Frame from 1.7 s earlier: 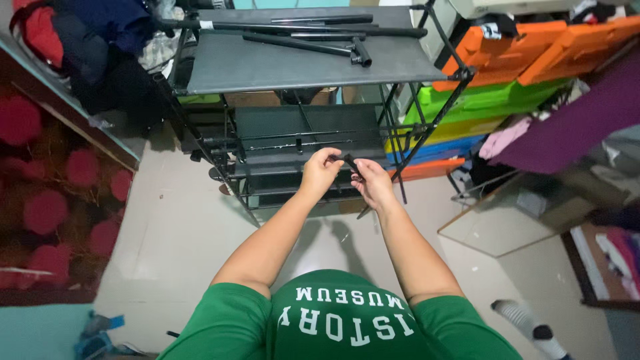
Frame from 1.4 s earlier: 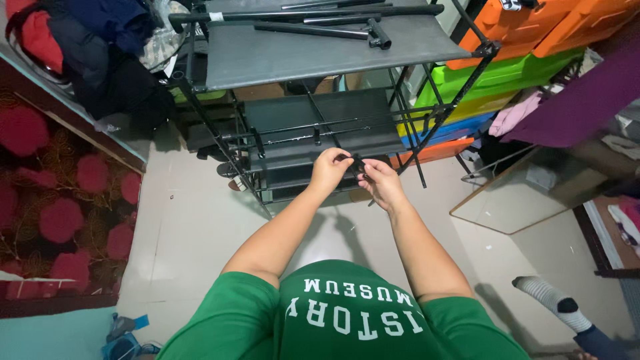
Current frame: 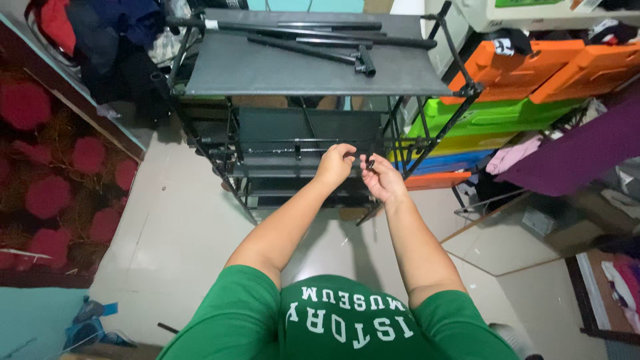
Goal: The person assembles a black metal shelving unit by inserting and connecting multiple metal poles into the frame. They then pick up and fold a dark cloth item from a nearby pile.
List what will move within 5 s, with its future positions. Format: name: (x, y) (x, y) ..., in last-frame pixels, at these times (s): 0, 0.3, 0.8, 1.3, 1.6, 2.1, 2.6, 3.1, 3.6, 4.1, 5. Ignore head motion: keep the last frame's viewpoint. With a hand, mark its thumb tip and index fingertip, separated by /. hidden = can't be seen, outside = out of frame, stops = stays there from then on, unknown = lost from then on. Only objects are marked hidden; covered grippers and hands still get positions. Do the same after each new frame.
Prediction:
small black plastic clip: (352, 156) (355, 151) (370, 153) (373, 153) (377, 154) (378, 154) (383, 154) (387, 153) stops
small black plastic clip: hidden hidden hidden hidden hidden hidden hidden (413, 167) (403, 169) (401, 167) (405, 179)
left hand: (352, 157)/(352, 149) (351, 153)/(354, 141) (368, 157)/(363, 146) (365, 164)/(365, 146) (361, 163)/(363, 151) (360, 169)/(358, 154) (363, 166)/(358, 154) (403, 169)/(405, 157) (396, 170)/(398, 161) (396, 167)/(400, 159) (398, 178)/(405, 166)
right hand: (372, 161)/(373, 154) (370, 163)/(370, 157) (365, 164)/(364, 161) (365, 167)/(368, 164) (361, 167)/(360, 154) (361, 173)/(359, 159) (361, 170)/(361, 159) (406, 174)/(417, 168) (394, 175)/(408, 164) (395, 167)/(402, 161) (394, 176)/(401, 170)

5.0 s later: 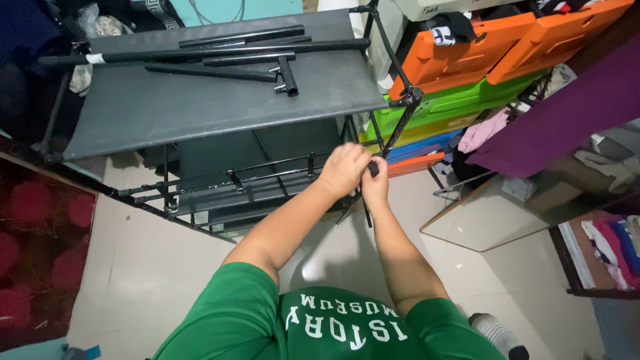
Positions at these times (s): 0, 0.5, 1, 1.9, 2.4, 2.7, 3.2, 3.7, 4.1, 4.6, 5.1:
small black plastic clip: (373, 168) (371, 172) (369, 169) (368, 156) (374, 149) (364, 149) (361, 143) (358, 148) (359, 154) (365, 152) (365, 156)
left hand: (363, 168)/(368, 156) (362, 161)/(357, 162) (360, 161)/(356, 160) (366, 154)/(372, 142) (367, 147)/(371, 120) (355, 153)/(352, 139) (360, 148)/(355, 139) (358, 147)/(353, 137) (354, 153)/(353, 140) (361, 158)/(359, 145) (364, 166)/(357, 154)
right hand: (364, 165)/(370, 159) (362, 167)/(370, 164) (359, 165)/(366, 164) (378, 154)/(366, 166) (371, 161)/(376, 146) (364, 157)/(360, 149) (361, 155)/(355, 146) (355, 159)/(355, 151) (379, 154)/(362, 156) (366, 158)/(367, 156) (365, 161)/(367, 156)

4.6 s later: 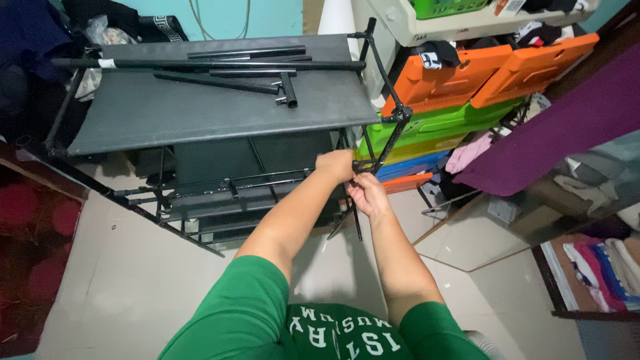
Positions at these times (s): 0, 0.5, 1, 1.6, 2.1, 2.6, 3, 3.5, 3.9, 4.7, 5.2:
long black pole with elbow ends and white sticker: (210, 64) (210, 64) (210, 64) (210, 64) (210, 64) (210, 64) (210, 64) (128, 9) (139, 19) (144, 2) outside
short black connector tube with side pegs: (288, 89) (288, 89) (288, 89) (288, 89) (288, 89) (222, 34) (242, 37) (289, 13) (286, 5) (318, 4) outside
medium straight black pole: (216, 82) (216, 82) (216, 82) (216, 82) (216, 82) (107, 17) (98, 9) (49, 2) outside outside outside
left hand: (352, 175)/(350, 162) (354, 182)/(348, 171) (331, 183)/(336, 160) (199, 146)/(202, 123) (104, 85)/(95, 53) (136, 38)/(132, 4) (123, 24)/(127, 4) (118, 25)/outside (131, 28)/(135, 9) outside outside
right hand: (356, 175)/(357, 173) (356, 178)/(357, 173) (341, 184)/(333, 183) (230, 120)/(220, 120) (181, 43)/(187, 31) (200, 24)/(210, 13) (237, 45)/(240, 27) (279, 24)/(283, 21) (273, 23)/(276, 12) (291, 3)/(294, 3) outside

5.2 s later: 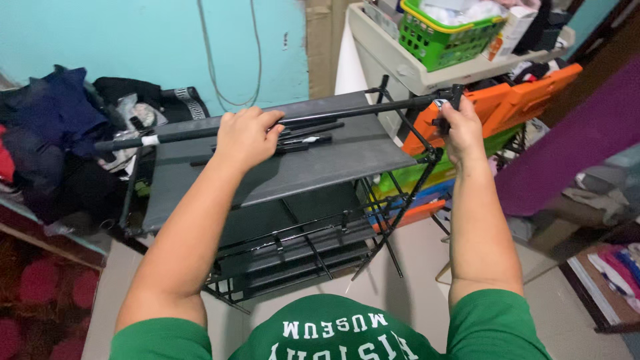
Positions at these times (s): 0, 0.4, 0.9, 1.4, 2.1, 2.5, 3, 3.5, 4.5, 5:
long black pole with elbow ends and white sticker: (270, 122) (278, 119) (284, 118) (281, 117) (283, 111) (272, 103) (271, 118) (304, 109) (339, 72) (316, 55)
short black connector tube with side pegs: (450, 108) (447, 106) (443, 109) (440, 110) (439, 108) (440, 114) (356, 127) (372, 110) (365, 84) (337, 68)
medium straight black pole: (250, 154) (250, 154) (250, 154) (250, 154) (250, 154) (250, 154) (250, 154) (250, 154) (190, 150) (45, 116)
left hand: (279, 128)/(279, 117) (282, 122)/(280, 113) (283, 121)/(281, 113) (279, 124)/(279, 114) (282, 119)/(282, 106) (279, 110)/(278, 95) (290, 124)/(284, 110) (227, 130)/(232, 107) (240, 137)/(240, 127) (125, 111)/(115, 94)
right hand: (444, 104)/(443, 96) (446, 105)/(445, 102) (455, 100)/(447, 93) (454, 100)/(441, 90) (449, 97)/(438, 87) (437, 94)/(440, 99) (353, 127)/(351, 105) (366, 114)/(368, 104) (361, 86)/(366, 77) (336, 72)/(340, 64)

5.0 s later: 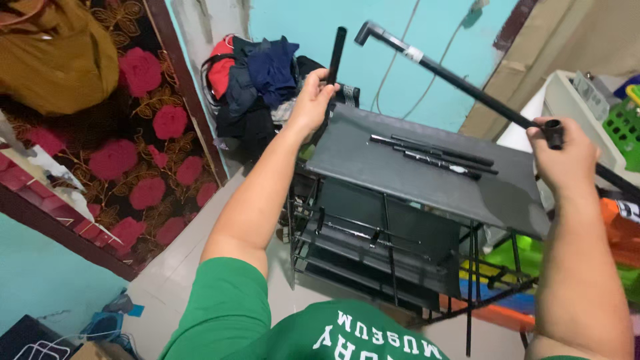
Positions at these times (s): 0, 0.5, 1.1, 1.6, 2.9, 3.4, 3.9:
long black pole with elbow ends and white sticker: (505, 112) (500, 110) (505, 116) (512, 117) (513, 142) (516, 152) (526, 136)
short black connector tube with side pegs: (553, 134) (548, 132) (551, 140) (561, 145) (527, 147) (531, 156) (550, 145)
medium straight black pole: (333, 72) (323, 60) (344, 69) (355, 70) (379, 166) (381, 171) (372, 150)
left hand: (333, 89)/(333, 74) (325, 68)/(321, 57) (345, 69)/(345, 56) (354, 73)/(354, 61) (392, 159)/(380, 137) (394, 163)/(385, 145) (383, 139)/(381, 143)
right hand: (534, 136)/(542, 131) (527, 135)/(537, 132) (528, 139)/(538, 134) (537, 144)/(546, 140) (511, 151)/(522, 143) (518, 159)/(519, 151) (530, 145)/(538, 137)

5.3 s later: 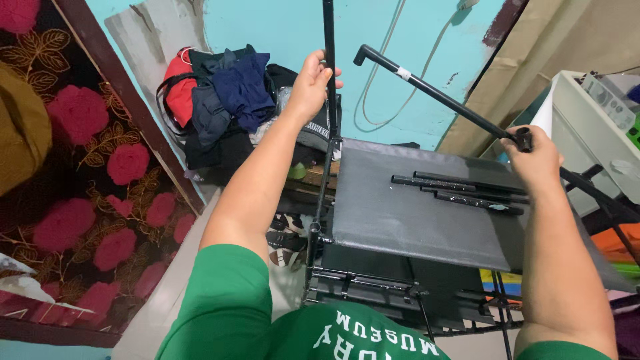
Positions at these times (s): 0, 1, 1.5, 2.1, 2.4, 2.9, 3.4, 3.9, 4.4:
long black pole with elbow ends and white sticker: (497, 131) (494, 126) (489, 117) (523, 65) (512, 54) (485, 57) (458, 30) (447, 6) (446, 21)
short black connector tube with side pegs: (524, 140) (520, 135) (516, 125) (563, 73) (550, 53) (436, 46) (346, 15) (325, 14) (330, 20)
medium straight black pole: (330, 60) (329, 54) (329, 61) (308, 67) (299, 69) (189, 124) (189, 124) (178, 146) (180, 134)
left hand: (328, 71)/(330, 52) (338, 98)/(339, 88) (334, 103)/(337, 91) (322, 102)/(323, 93) (321, 96)/(314, 78) (299, 40)/(301, 27) (266, 41)/(254, 25) (277, 51)/(278, 38) (282, 52)/(283, 38)
right hand: (502, 142)/(513, 134) (499, 138)/(510, 130) (495, 130)/(505, 121) (533, 78)/(542, 71) (520, 62)/(528, 49) (419, 57)/(413, 33) (340, 24)/(324, 7) (325, 19)/(305, 11) (324, 27)/(312, 19)

